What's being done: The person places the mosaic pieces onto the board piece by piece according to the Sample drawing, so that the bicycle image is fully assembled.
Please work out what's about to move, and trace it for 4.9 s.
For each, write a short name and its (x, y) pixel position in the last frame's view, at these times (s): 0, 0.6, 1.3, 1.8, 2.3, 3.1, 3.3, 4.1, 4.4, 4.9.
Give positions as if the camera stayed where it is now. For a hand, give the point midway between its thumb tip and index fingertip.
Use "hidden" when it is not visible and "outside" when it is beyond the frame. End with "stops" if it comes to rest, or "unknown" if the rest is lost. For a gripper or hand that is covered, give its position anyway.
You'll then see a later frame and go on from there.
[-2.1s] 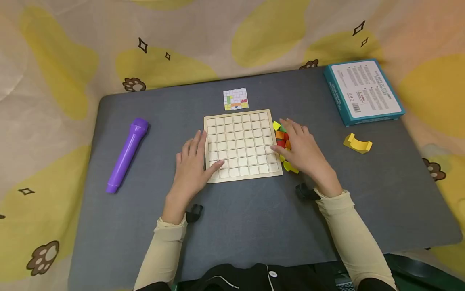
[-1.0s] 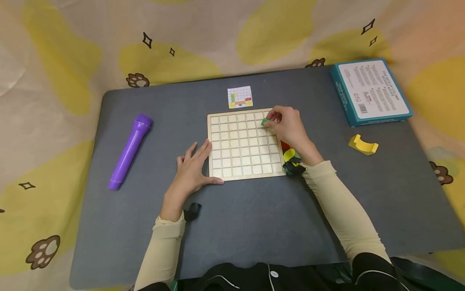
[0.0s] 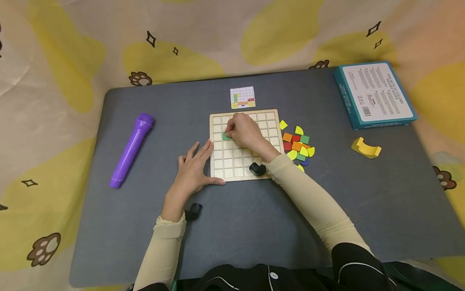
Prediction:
green square tile: (305, 139) (305, 139) (305, 139) (303, 131) (255, 132) (227, 145) stops
right hand: (223, 135) (247, 132) (303, 136) (301, 132) (255, 129) (225, 143) (226, 143) (282, 149) (296, 156) (298, 157)

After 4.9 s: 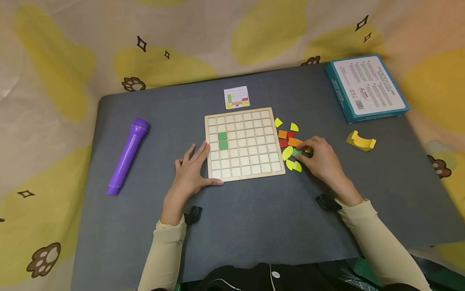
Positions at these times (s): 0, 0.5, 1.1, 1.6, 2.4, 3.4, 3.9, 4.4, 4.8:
green square tile: (296, 152) (284, 145) (225, 152) stops
yellow quarter-circle tile: (302, 148) (302, 148) (302, 148) (302, 148) (302, 148) (312, 147) (271, 131) (232, 132) (230, 137)
right hand: (294, 154) (280, 147) (222, 149) (220, 153) (261, 144) (303, 146) (269, 132) (229, 132) (227, 134)

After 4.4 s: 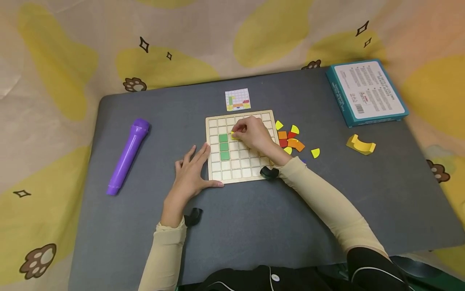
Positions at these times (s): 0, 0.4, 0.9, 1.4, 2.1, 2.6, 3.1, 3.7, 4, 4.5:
yellow quarter-circle tile: (295, 129) (295, 129) (295, 129) (296, 129) (298, 129) (287, 123) (226, 148) (217, 168) stops
right hand: (230, 134) (228, 136) (244, 134) (283, 126) (294, 130) (282, 125) (222, 146) (212, 166) (218, 163) (257, 138)

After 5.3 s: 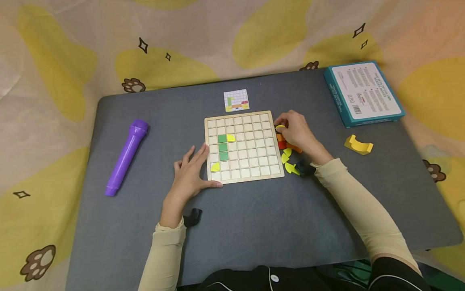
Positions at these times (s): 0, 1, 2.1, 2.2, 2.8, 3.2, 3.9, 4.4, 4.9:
yellow quarter-circle tile: (280, 128) (224, 164) stops
yellow quarter-circle tile: (284, 158) (284, 158) hidden hidden (284, 157) (284, 156) (259, 151) (216, 171) (216, 176)
right hand: (272, 127) (221, 163) (262, 158) (268, 157) (282, 159) (282, 158) (256, 154) (216, 172) (215, 172)

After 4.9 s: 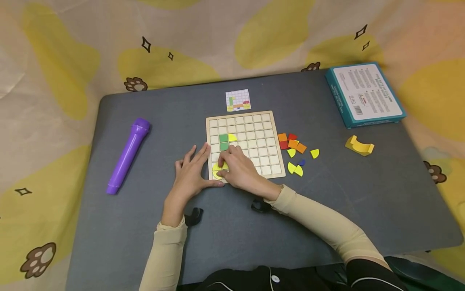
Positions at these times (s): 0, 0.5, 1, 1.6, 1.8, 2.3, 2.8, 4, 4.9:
yellow quarter-circle tile: (291, 167) (292, 167) (292, 167) (277, 162) (255, 166) (227, 175) stops
orange square tile: (302, 148) (302, 148) (302, 148) (302, 148) (302, 148) (302, 148) (302, 148) (299, 149) (237, 162)
right hand: (217, 171) (256, 166) (291, 168) (272, 164) (251, 165) (224, 174) (228, 171) (298, 150) (236, 163)

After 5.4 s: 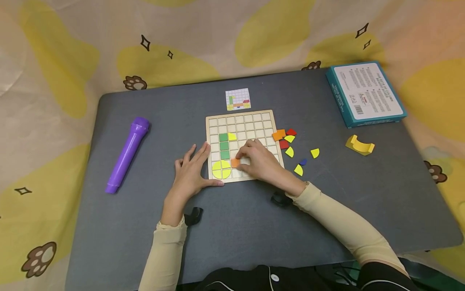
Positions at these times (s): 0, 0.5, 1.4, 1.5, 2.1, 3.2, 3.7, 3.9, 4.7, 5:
orange square tile: (277, 136) (276, 137) (269, 141) (266, 144) (245, 162) stops
orange square tile: (283, 133) (283, 133) (283, 133) (283, 133) (283, 133) (282, 133) (281, 133) (281, 133) (257, 160) (255, 161)
right hand: (235, 163) (264, 142) (268, 143) (265, 146) (245, 163) (276, 135) (279, 133) (279, 134) (254, 161) (252, 163)

